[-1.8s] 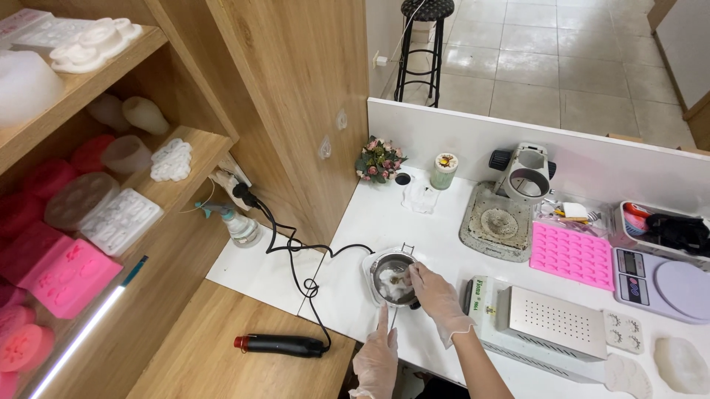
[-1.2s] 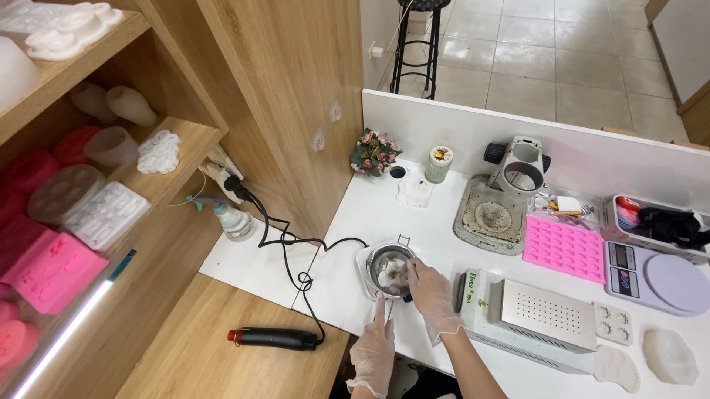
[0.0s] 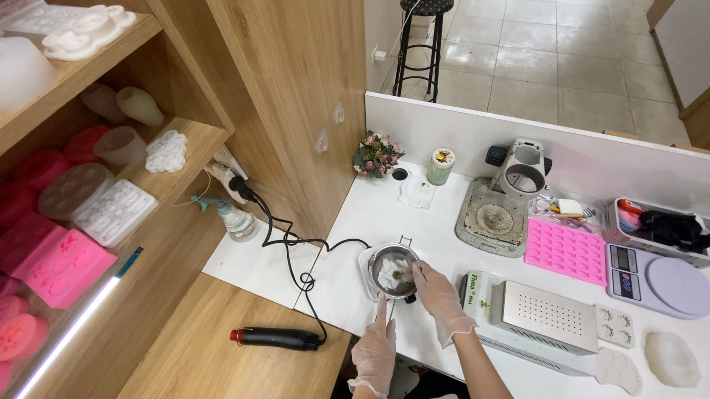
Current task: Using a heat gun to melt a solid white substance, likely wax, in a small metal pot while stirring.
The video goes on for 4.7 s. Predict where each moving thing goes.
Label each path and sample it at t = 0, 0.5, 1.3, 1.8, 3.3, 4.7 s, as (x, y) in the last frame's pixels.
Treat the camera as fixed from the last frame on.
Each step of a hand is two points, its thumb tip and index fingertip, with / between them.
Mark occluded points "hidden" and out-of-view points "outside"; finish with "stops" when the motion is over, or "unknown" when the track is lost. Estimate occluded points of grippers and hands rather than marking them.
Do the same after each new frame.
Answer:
right hand: (416, 268)/(413, 272) (415, 268)/(413, 275) (418, 264)/(415, 268) (414, 265)/(416, 267) (418, 265)/(414, 270) (406, 256)/(404, 264)

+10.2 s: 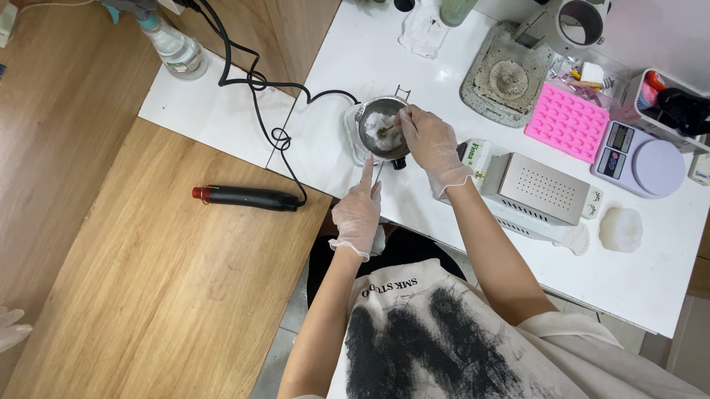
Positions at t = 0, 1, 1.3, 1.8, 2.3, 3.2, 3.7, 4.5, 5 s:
gold stirring spoon: (401, 124) (404, 127) (400, 122) (400, 126) (402, 127) (405, 129) (406, 130) (416, 130) (412, 133)
right hand: (406, 113)/(405, 125) (408, 112)/(408, 123) (406, 112)/(405, 123) (405, 114)/(406, 121) (405, 115)/(407, 124) (409, 117)/(409, 130) (414, 119)/(410, 129) (428, 122)/(422, 131) (425, 128)/(418, 135)

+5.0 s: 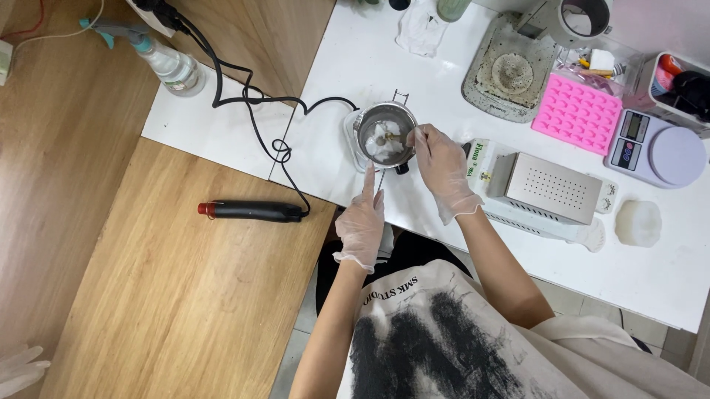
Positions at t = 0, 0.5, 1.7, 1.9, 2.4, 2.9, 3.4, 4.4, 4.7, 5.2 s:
gold stirring spoon: (408, 136) (405, 136) (424, 140) (424, 143) (424, 147) (424, 140) (419, 137) (398, 131) (398, 131) (401, 125)
left hand: (381, 195)/(368, 163) (382, 193)/(369, 162) (378, 190)/(359, 159) (379, 191)/(340, 159) (354, 197)/(342, 189) (361, 176)/(371, 179) (361, 188)/(366, 187) (341, 207)/(322, 191) (309, 228)/(295, 219) (266, 232)/(244, 217)
right hand: (420, 131)/(415, 139) (417, 132)/(411, 141) (433, 139)/(426, 140) (433, 142)/(428, 143) (433, 146)/(428, 147) (431, 142)/(425, 143) (429, 141)/(422, 139) (406, 134)/(399, 133) (398, 132)/(393, 131) (414, 129)/(405, 127)

